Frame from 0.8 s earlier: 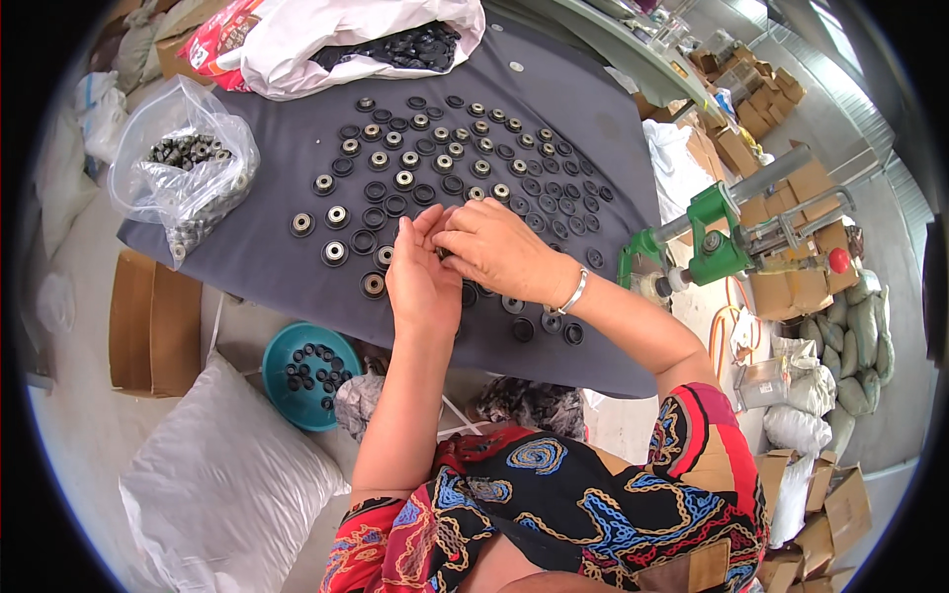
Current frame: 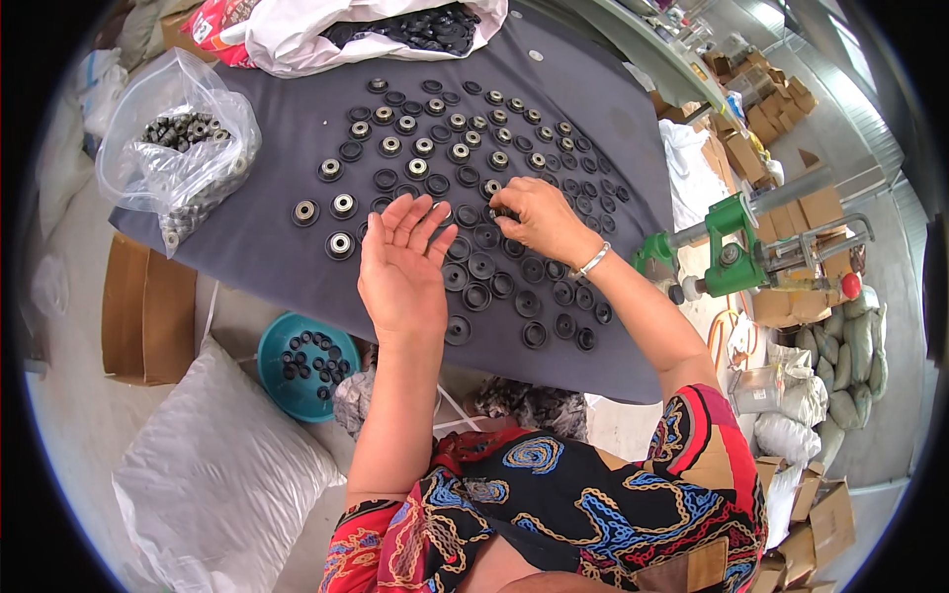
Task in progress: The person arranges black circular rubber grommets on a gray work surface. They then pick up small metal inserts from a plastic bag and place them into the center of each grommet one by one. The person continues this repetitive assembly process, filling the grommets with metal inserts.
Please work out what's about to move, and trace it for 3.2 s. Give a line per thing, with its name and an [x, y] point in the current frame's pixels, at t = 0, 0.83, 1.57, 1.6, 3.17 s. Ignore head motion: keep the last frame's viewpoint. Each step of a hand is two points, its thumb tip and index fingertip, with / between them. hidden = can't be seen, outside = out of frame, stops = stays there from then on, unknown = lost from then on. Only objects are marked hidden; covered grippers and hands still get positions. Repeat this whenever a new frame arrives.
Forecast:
left hand: [368, 218]/[410, 200] [198, 297]/[210, 280] [234, 132]/[226, 123] [231, 137]/[224, 125] [167, 99]/[177, 93]
right hand: [501, 219]/[498, 205] [625, 339]/[627, 322] [616, 352]/[624, 333] stops

